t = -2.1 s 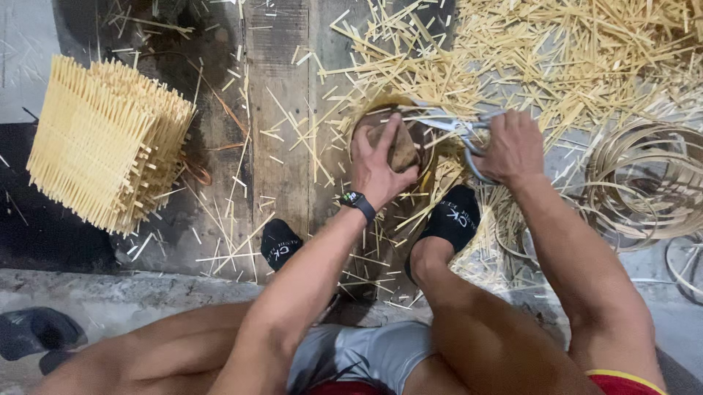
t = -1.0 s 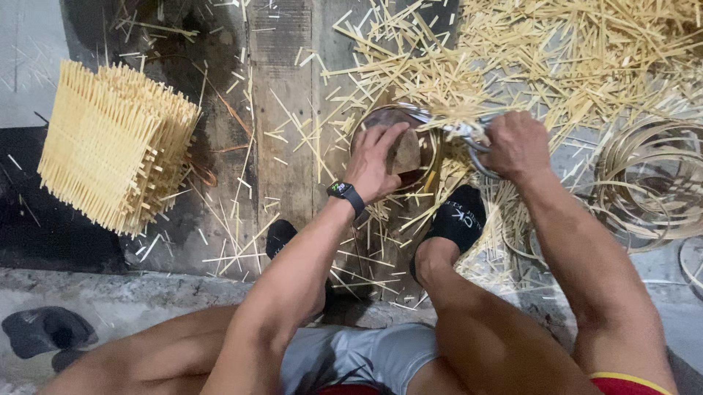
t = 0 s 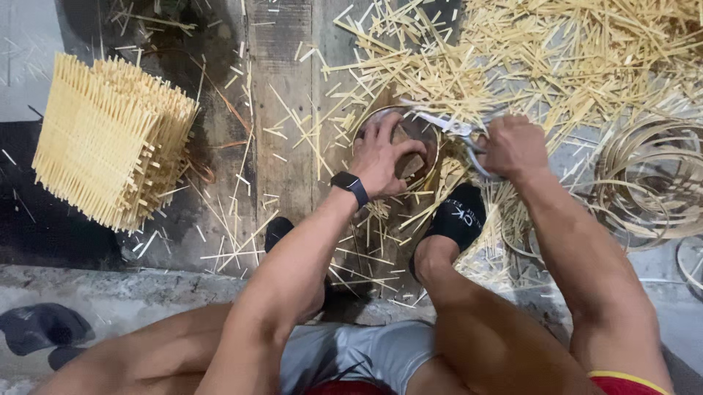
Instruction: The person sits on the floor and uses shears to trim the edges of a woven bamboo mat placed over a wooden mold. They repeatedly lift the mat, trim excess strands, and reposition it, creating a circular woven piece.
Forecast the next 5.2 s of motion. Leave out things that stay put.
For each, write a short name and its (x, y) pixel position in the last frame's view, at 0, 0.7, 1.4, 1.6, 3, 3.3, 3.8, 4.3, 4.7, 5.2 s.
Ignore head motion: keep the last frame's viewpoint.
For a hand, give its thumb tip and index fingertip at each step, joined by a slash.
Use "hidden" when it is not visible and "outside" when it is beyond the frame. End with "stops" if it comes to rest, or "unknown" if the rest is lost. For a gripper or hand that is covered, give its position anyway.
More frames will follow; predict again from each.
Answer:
large metal shears: (461, 131) (522, 109) (527, 112) (527, 112) (526, 117) (507, 142) (477, 149) (531, 124) stops
round wooden mold with block handle: (398, 149) (404, 149) (414, 154) (412, 150) (393, 146) (394, 145) (395, 143) (434, 161) (420, 167) (464, 167)
round woven bamboo tray: (398, 149) (401, 150) (409, 154) (408, 150) (391, 146) (390, 145) (390, 144) (417, 150) (406, 148) (368, 172)
left hand: (397, 187)/(420, 148) (415, 147)/(401, 105) (414, 110)/(409, 106) (374, 103)/(373, 101) (362, 154)/(359, 145) (360, 152)/(359, 146) (359, 154)/(358, 148) (401, 165)/(391, 149) (399, 137)/(401, 130) (333, 153)/(329, 155)
right hand: (474, 140)/(500, 140) (498, 132)/(527, 146) (444, 143)/(446, 146) (443, 157)/(447, 157) (517, 162)/(555, 137) (506, 181)/(515, 175) (478, 168)/(494, 157) (416, 190)/(459, 146) (404, 191)/(432, 156) (469, 186)/(488, 157)

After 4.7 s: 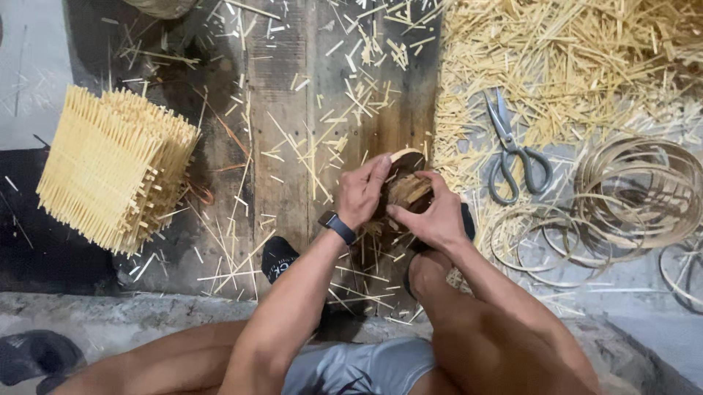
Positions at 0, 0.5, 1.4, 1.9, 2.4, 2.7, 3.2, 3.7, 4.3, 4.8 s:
round wooden mold with block handle: (406, 187) (448, 185) (365, 164) (356, 163) (356, 163) hidden hidden hidden hidden hidden
round woven bamboo tray: (393, 169) (358, 193) hidden hidden hidden hidden hidden hidden hidden hidden
woven bamboo mat: hidden hidden (82, 153) (84, 152) (238, 113) (354, 158) (373, 159) (381, 161) stops
thin bamboo ring: hidden hidden hidden hidden hidden hidden hidden hidden outside (456, 316)
left hand: (386, 159)/(388, 152) (324, 175)/(320, 177) (340, 140)/(329, 125) (140, 168)/(127, 158) (286, 171)/(288, 163) (373, 217)/(374, 193) (334, 164)/(328, 155) (326, 154)/(288, 131) (323, 129)/(302, 107) (382, 155)/(392, 228)
right hand: (394, 210)/(419, 176) (455, 204)/(472, 176) (407, 165)/(401, 173) (420, 192)/(417, 198) (432, 170)/(416, 173) (412, 166)/(414, 159) (420, 168)/(421, 157) (613, 216)/(658, 203) outside (408, 248)/(412, 246)

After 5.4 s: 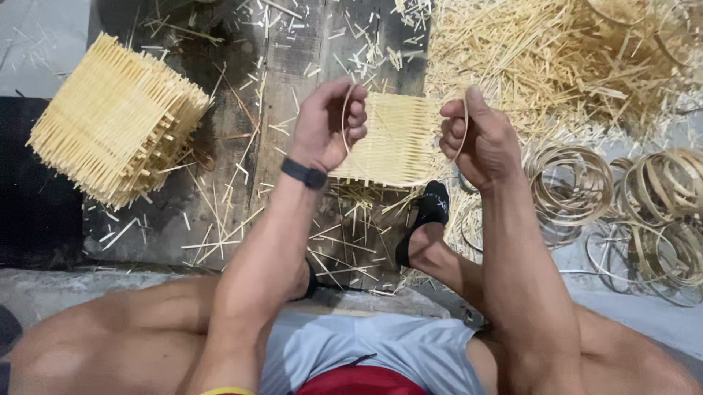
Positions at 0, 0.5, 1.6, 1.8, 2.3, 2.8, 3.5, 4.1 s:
woven bamboo mat: (387, 138) (387, 138) (387, 138) (387, 138) (387, 138) (366, 129) (366, 127) (370, 132)
thin bamboo ring: (404, 129) (374, 119) (364, 136) (364, 136) (364, 137) (365, 146) (368, 139) (367, 140)
left hand: (344, 77)/(357, 94) (326, 84)/(335, 96) (327, 131)/(320, 126) (327, 132)/(320, 126) (327, 127)/(324, 124) (363, 102)/(363, 97) (371, 94)/(366, 104) (375, 116)/(369, 101)
right hand: (476, 86)/(447, 111) (426, 110)/(419, 117) (400, 133)/(407, 128) (400, 134)/(405, 130) (400, 138)/(404, 134) (348, 178)/(360, 125) (378, 100)/(376, 101) (462, 73)/(446, 91)

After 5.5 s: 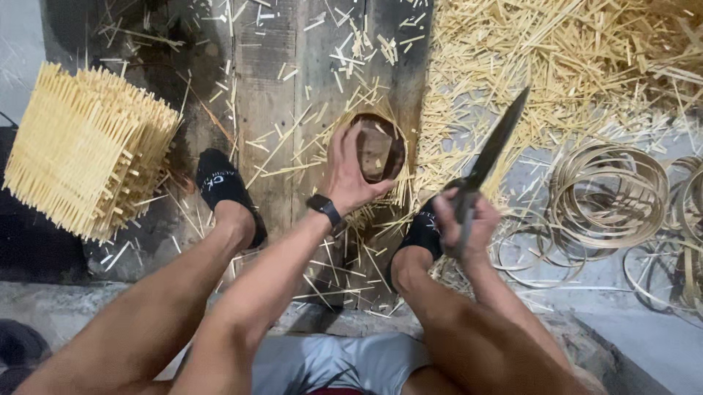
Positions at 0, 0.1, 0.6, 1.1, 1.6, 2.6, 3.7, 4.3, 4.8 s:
large metal shears: (475, 181) (426, 201) (443, 174) (448, 158) (449, 155) (448, 151) (442, 153) (437, 151) (436, 148)
round wooden mold with block handle: (373, 148) (370, 150) (382, 153) (390, 159) (390, 163) (384, 167) stops
woven bamboo mat: (371, 146) (370, 147) (380, 149) (388, 155) (389, 160) (381, 161) stops
left hand: (387, 185)/(366, 126) (389, 181)/(361, 133) (400, 181)/(361, 137) (394, 185)/(381, 134) (384, 194)/(394, 139) (390, 198)/(383, 140) (377, 190)/(391, 144) (390, 195)/(381, 140) (388, 197)/(382, 142)
right hand: (434, 197)/(440, 199) (414, 199)/(421, 205) (439, 194)/(466, 182) (459, 179)/(481, 168) (459, 171)/(481, 165) (462, 163)/(479, 157) (447, 169)/(472, 158) (446, 168)/(469, 151) (452, 163)/(472, 150)

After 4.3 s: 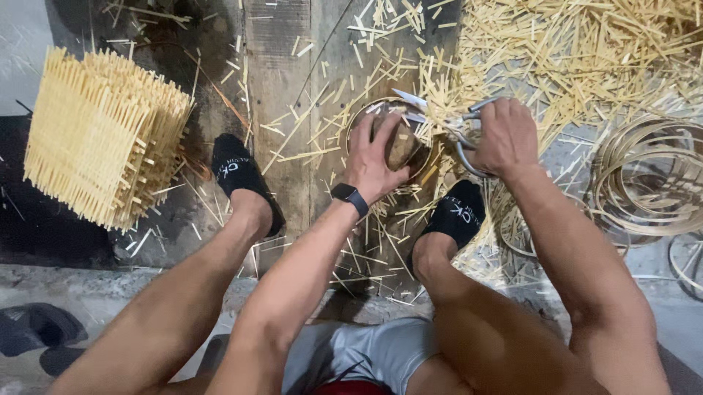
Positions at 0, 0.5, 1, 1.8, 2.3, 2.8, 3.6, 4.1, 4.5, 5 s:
large metal shears: (455, 122) (454, 119) (465, 125) (559, 112) stops
round wooden mold with block handle: (391, 138) (390, 141) (391, 141) (400, 152) (402, 147) (403, 147) (403, 145) (418, 157) (443, 165) (463, 171)
woven bamboo mat: (391, 138) (390, 141) (391, 141) (400, 147) (401, 146) (403, 149) (395, 140) (404, 145) (347, 128) (378, 63)
thin bamboo ring: hidden hidden hidden hidden hidden (403, 149) (395, 140) (404, 145) (347, 128) (378, 63)
left hand: (404, 171)/(393, 113) (401, 174)/(394, 115) (402, 176)/(413, 121) (403, 108)/(396, 102) (382, 102)/(379, 106) (365, 138)/(361, 141) (375, 161)/(372, 145) (402, 133)/(403, 123) (303, 105)/(317, 110) (334, 77)/(334, 76)
right hand: (466, 139)/(493, 120) (473, 134)/(496, 118) (473, 138)/(501, 129) (448, 148)/(454, 141) (438, 151)/(441, 152) (440, 156)/(440, 161) (445, 153)/(434, 158) (414, 165)/(419, 158) (460, 166)/(449, 151) (480, 174)/(470, 160)

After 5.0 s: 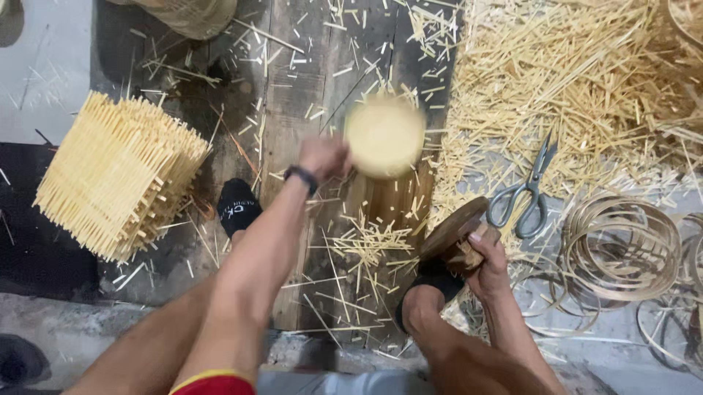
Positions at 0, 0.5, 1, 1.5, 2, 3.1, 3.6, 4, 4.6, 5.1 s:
round wooden mold with block handle: (458, 234) (418, 200) (389, 194) (389, 194) hidden hidden hidden hidden hidden hidden
woven bamboo mat: (104, 173) (104, 173) (109, 164) (86, 162) (392, 208) (409, 206) stops
thin bamboo ring: hidden hidden hidden hidden hidden hidden (655, 264) (663, 326) (444, 310) (437, 280)
left hand: (346, 144)/(346, 143) (396, 187)/(392, 183) (163, 168)/(123, 140) (121, 150)/(122, 147) (391, 265)/(397, 249) (301, 180)/(288, 168) (300, 170)/(289, 157) (477, 191)/(482, 180) (418, 194)/(441, 253) (436, 265)/(449, 245)
right hand: (474, 238)/(464, 224) (459, 206)/(437, 197) (436, 217)/(430, 215) (454, 217)/(442, 217) (430, 212)/(429, 206) (634, 254)/(651, 253) (695, 259)/(696, 260) (647, 267)/(663, 267) (430, 275)/(439, 259) (453, 267)/(467, 264)

